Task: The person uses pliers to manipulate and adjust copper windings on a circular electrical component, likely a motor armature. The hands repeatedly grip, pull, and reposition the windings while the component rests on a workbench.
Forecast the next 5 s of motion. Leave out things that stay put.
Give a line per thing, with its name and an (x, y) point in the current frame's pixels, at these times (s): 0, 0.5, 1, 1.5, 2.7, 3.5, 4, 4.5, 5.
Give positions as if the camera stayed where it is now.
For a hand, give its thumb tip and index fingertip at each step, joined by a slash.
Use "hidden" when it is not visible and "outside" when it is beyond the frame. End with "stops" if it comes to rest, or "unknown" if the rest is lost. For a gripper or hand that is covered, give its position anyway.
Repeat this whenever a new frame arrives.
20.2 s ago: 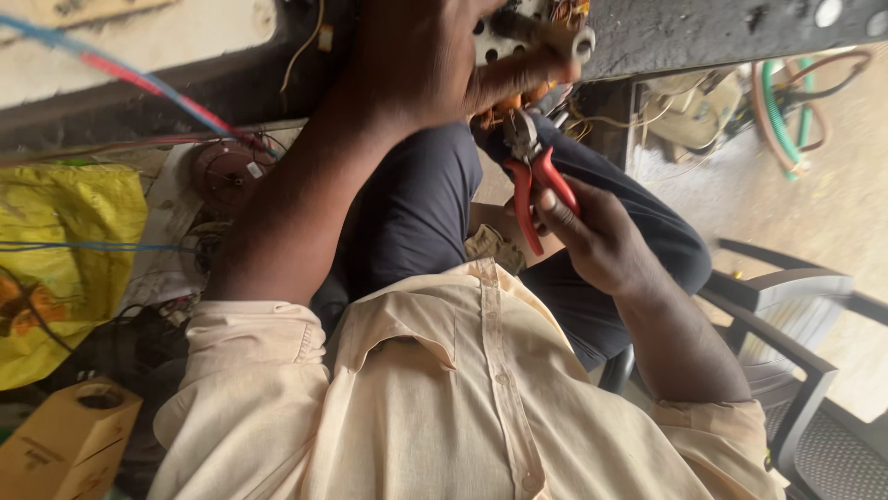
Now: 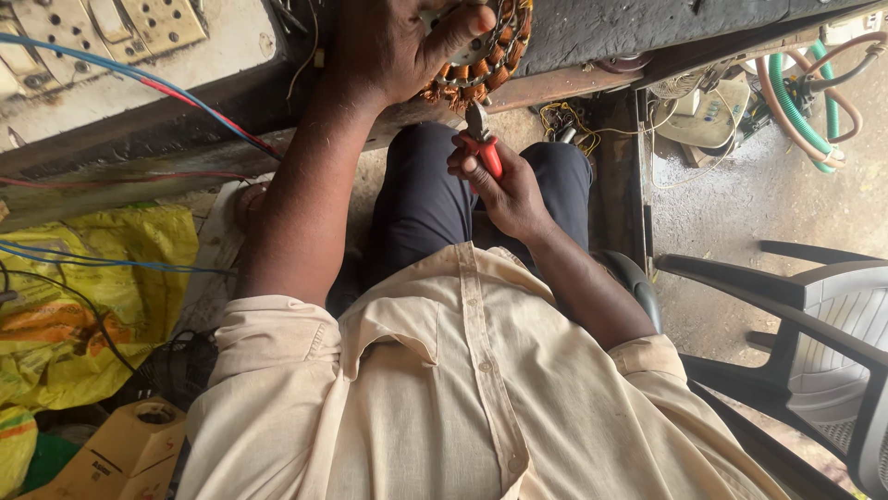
right hand: (467, 164)/(458, 141) (472, 169)/(462, 146) (488, 166)/(470, 174) (493, 158)/(473, 168) (450, 164)/(451, 135) (496, 163)/(474, 158) (470, 176)/(463, 175) (458, 155)/(459, 132) (479, 173)/(464, 149)

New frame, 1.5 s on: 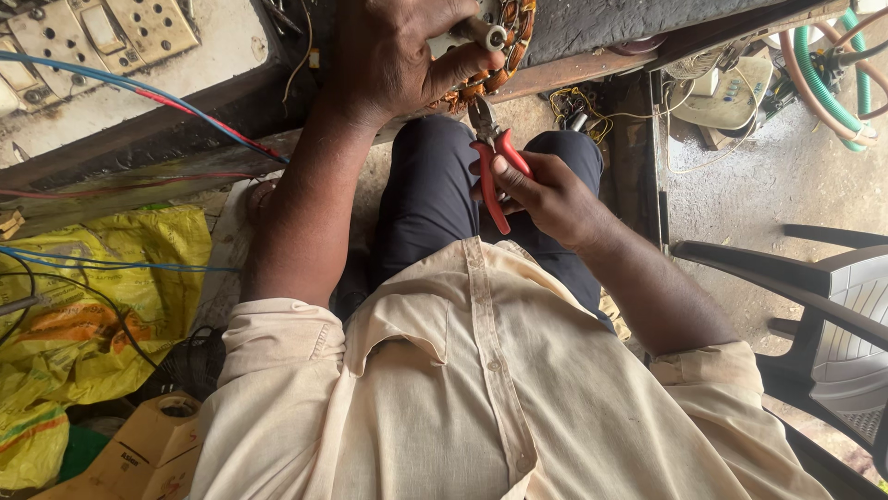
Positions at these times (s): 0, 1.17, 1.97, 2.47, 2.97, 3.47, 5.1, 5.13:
red-handled cutting pliers: (493, 147) (477, 146) (491, 143) (488, 148) (479, 141) (486, 147) (473, 148) (473, 149)
right hand: (498, 158)/(479, 168) (455, 163)/(455, 133) (502, 163)/(479, 157) (475, 177)/(468, 175) (463, 153)/(464, 129) (484, 174)/(469, 148) (447, 187)/(446, 172) (446, 186)/(446, 171)

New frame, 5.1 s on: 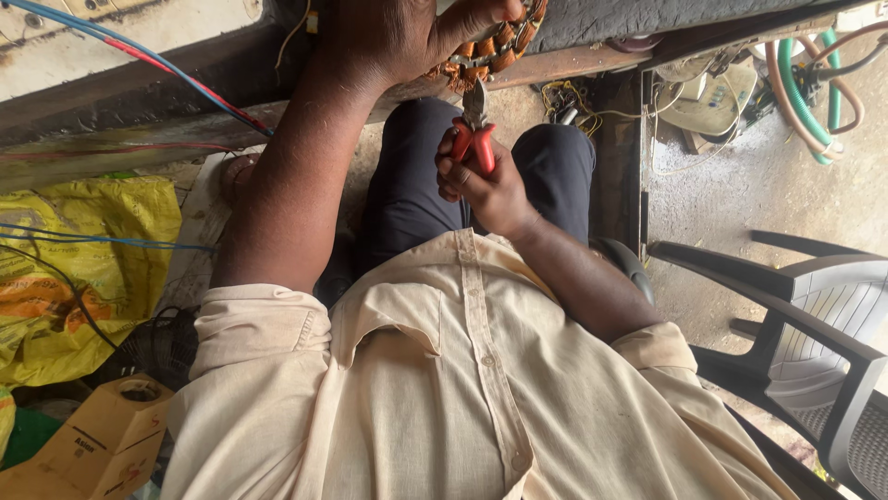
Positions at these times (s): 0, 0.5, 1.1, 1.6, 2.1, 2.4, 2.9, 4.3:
red-handled cutting pliers: (475, 129) (470, 124) (479, 158) (496, 141) (474, 73) (482, 70) (487, 62) (502, 134)
right hand: (445, 166)/(445, 151) (440, 143)/(444, 112) (464, 180)/(459, 148) (497, 131)/(509, 89) (487, 75)/(499, 23) (483, 74)/(505, 17) (482, 75)/(507, 19) (494, 161)/(489, 135)

